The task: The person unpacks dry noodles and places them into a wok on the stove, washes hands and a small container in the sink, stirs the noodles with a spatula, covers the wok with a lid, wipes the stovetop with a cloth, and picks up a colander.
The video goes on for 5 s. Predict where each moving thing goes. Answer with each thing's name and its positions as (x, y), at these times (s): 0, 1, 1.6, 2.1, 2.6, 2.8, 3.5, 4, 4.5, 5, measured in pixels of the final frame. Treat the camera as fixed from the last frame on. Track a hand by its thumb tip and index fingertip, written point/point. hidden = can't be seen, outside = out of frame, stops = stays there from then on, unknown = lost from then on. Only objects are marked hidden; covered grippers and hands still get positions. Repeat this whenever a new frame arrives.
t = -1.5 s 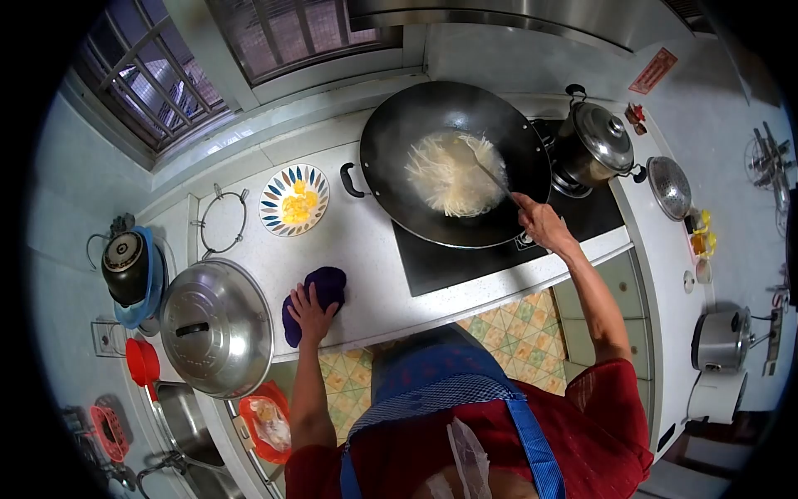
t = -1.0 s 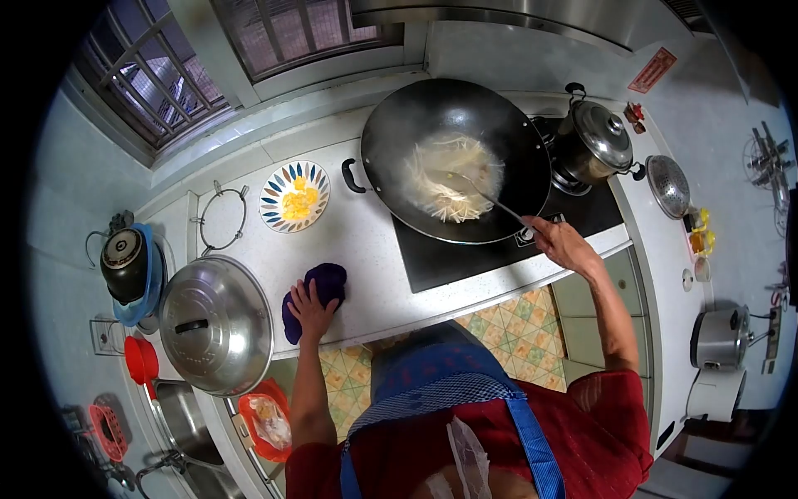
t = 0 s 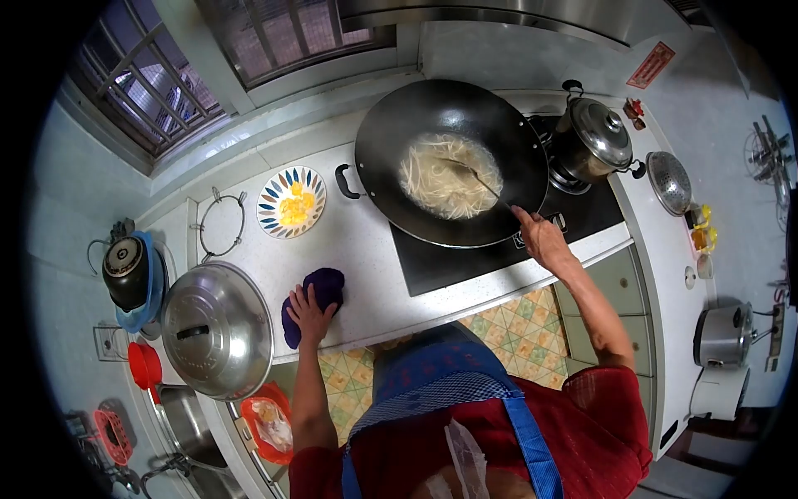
metal spatula with black handle: (486, 187) (535, 178) (523, 222) (512, 170) (462, 154) (471, 162) (515, 155) (403, 217) (331, 248) (328, 243)
right hand: (528, 232)/(518, 208) (569, 226)/(563, 209) (564, 264)/(555, 244) (554, 218)/(547, 200) (498, 175)/(485, 161) (522, 191)/(508, 175) (542, 220)/(537, 201) (457, 278)/(444, 262) (370, 289)/(365, 268) (373, 289)/(367, 266)

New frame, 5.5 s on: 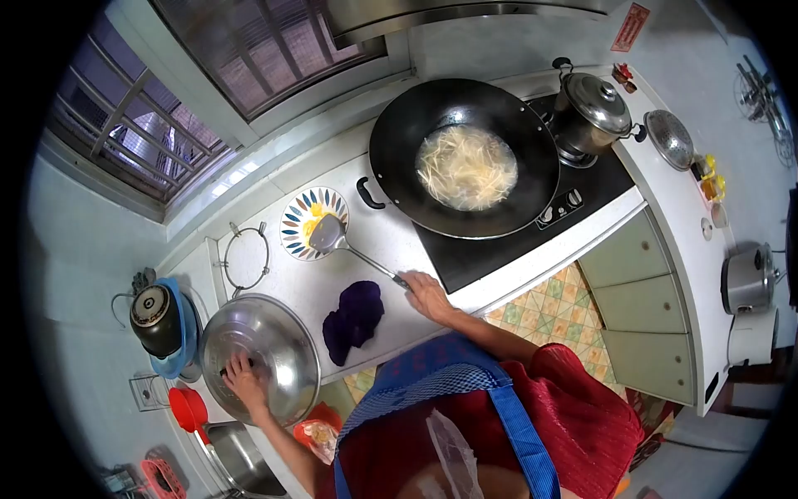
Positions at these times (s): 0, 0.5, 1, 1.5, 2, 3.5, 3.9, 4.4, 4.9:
metal spatula with black handle: (359, 254) (362, 257) (381, 269) stops
large domed steel wok lid: (259, 361) (260, 361) (281, 270) (443, 149) (472, 158) stops
purple cloth: (353, 321) (353, 321) (353, 321) (353, 321) (353, 321) (353, 321) (352, 315) (282, 342) (418, 324)
left hand: (258, 372)/(241, 350) (239, 373)/(236, 362) (216, 264)/(202, 248) (462, 78)/(456, 66) (494, 109)/(496, 97) (491, 171)/(494, 148) (377, 317)/(345, 306) (296, 345)/(284, 337) (424, 338)/(425, 329)
right hand: (411, 294)/(403, 272) (414, 296)/(407, 274) (443, 305)/(436, 288) (491, 309)/(483, 300) (537, 315)/(532, 301) (536, 305)/(530, 294) (513, 303)/(503, 297) (483, 352)/(470, 345) (464, 376)/(464, 358)

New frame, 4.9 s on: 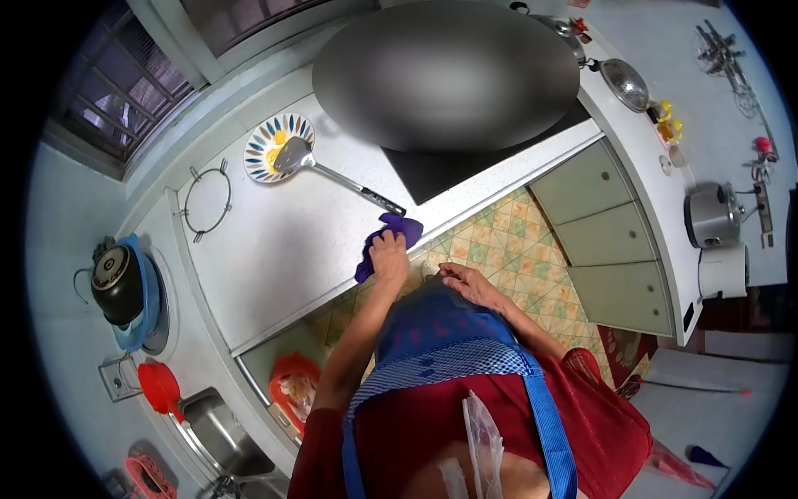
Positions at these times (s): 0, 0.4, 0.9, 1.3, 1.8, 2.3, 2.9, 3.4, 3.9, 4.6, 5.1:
purple cloth: (389, 242) (485, 194) (485, 188) (510, 159) (472, 107) (458, 80) (555, 148) (517, 158) (500, 135) (490, 139) (488, 138)
left hand: (399, 249)/(398, 240) (489, 239)/(479, 194) (486, 218)/(481, 207) (502, 207)/(497, 195) (489, 236)/(479, 229) (492, 280)/(481, 273) (489, 223)/(482, 214) (478, 248)/(470, 240) (485, 247)/(476, 238) (495, 252)/(485, 242) (501, 260)/(489, 251)
right hand: (446, 281)/(444, 264) (497, 196)/(499, 180) (503, 197)/(496, 178) (529, 165)/(523, 150) (496, 106)/(488, 94) (476, 76)/(470, 67) (573, 132)/(569, 120) (527, 153)/(520, 137) (522, 130)/(511, 117) (518, 137)/(502, 126) (518, 136)/(504, 126)

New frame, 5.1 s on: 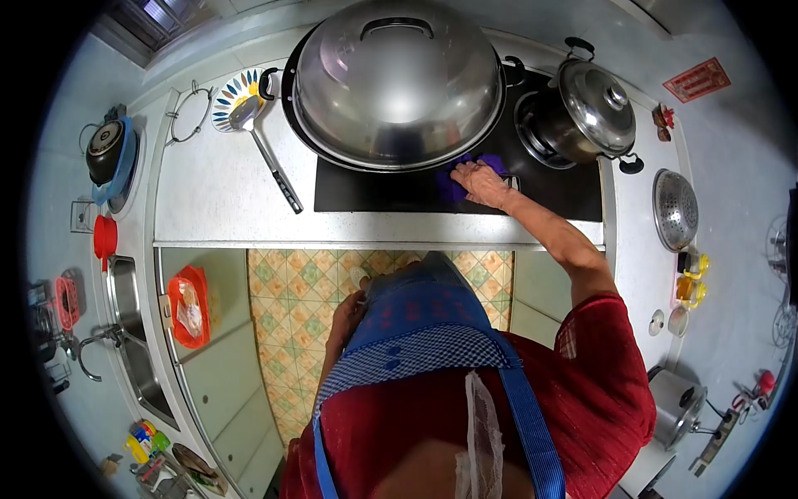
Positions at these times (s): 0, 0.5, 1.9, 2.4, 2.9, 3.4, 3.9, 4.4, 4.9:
purple cloth: (469, 177) (473, 184) (393, 253) (189, 205) (169, 204) stops
silver stove knob: (460, 185) (460, 185) (460, 185) (460, 185) (460, 185) (466, 188) (489, 197) (460, 185) (460, 185)
left hand: (365, 308)/(363, 292) (368, 306)/(365, 292) (261, 298)/(261, 286) (255, 335)/(253, 324) (313, 375)/(317, 371) (334, 376)/(337, 372) (310, 361)/(314, 357) (285, 302)/(289, 298) (314, 302)/(318, 298)
right hand: (469, 196)/(457, 176) (469, 212)/(451, 197) (378, 240)/(385, 230) (172, 210)/(184, 201) (341, 227)/(348, 230) (468, 169)/(474, 180) (479, 186)/(493, 185) (401, 341)/(406, 343) (383, 418)/(382, 418)

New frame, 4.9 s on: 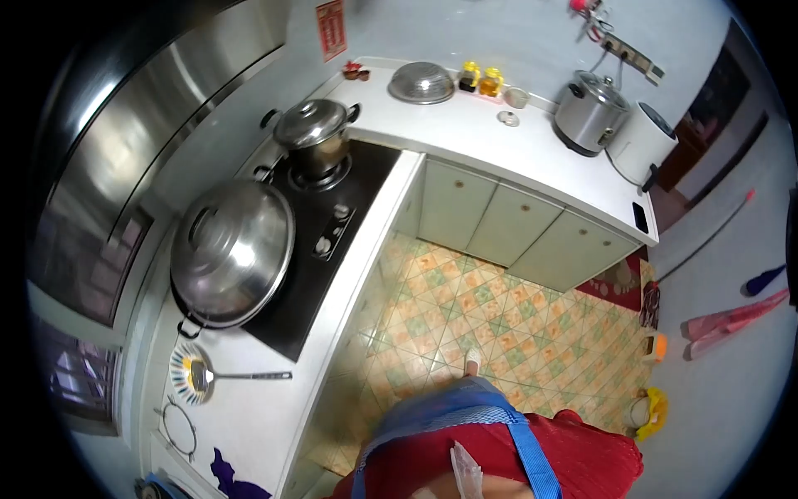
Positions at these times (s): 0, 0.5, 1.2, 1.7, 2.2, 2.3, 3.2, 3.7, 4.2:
small ceramic jar lid: (507, 119) (507, 119) (507, 119) (507, 119) (507, 119) (507, 119) (516, 86) stops
left hand: (382, 413)/(382, 409) (446, 362)/(446, 357) (442, 289)/(441, 291) (461, 171)/(456, 174) (470, 135)/(466, 146) (468, 137)/(468, 146) (468, 147)/(474, 157) (470, 145)/(473, 157) (472, 137)/(476, 151)
right hand: (522, 389)/(524, 391) (562, 375)/(561, 378) (545, 269)/(545, 269) (538, 180)/(534, 182) (527, 117)/(525, 117) (521, 113)/(520, 111) (521, 85)/(520, 81) stops

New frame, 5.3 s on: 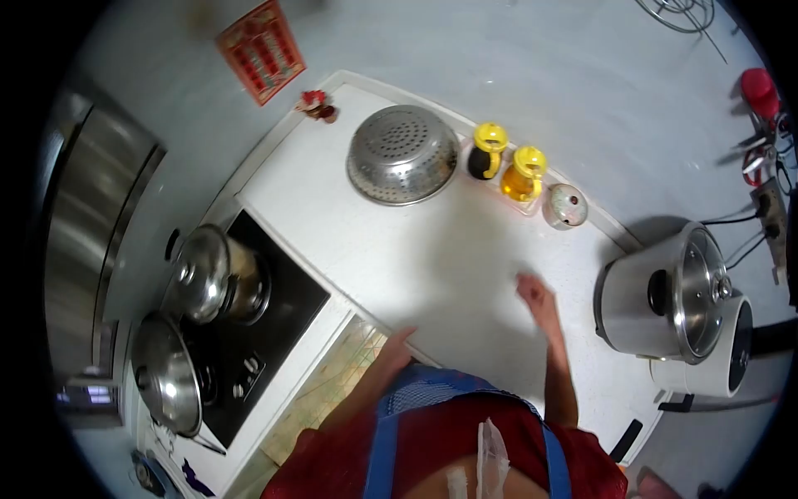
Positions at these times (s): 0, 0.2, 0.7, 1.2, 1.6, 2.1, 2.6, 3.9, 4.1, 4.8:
perforated steel colander: (403, 153) (403, 153) (403, 153) (403, 153) (403, 153) (403, 153) (403, 153) (370, 119) (356, 101) (243, 449)
left hand: (414, 325)/(425, 323) (416, 329)/(424, 323) (383, 444)/(382, 441) (401, 472)/(402, 471) outside outside (390, 493)/(394, 490) (354, 428)/(359, 426) (356, 432)/(359, 429) (340, 489)/(339, 484)
right hand: (520, 290)/(520, 277) (462, 357)/(456, 347) (421, 399)/(412, 400) (437, 384)/(435, 384) (437, 383)/(436, 381) (426, 447)/(430, 438) (418, 420)/(414, 418) (389, 118)/(389, 117) (400, 114)/(396, 110) (253, 497)/(231, 464)

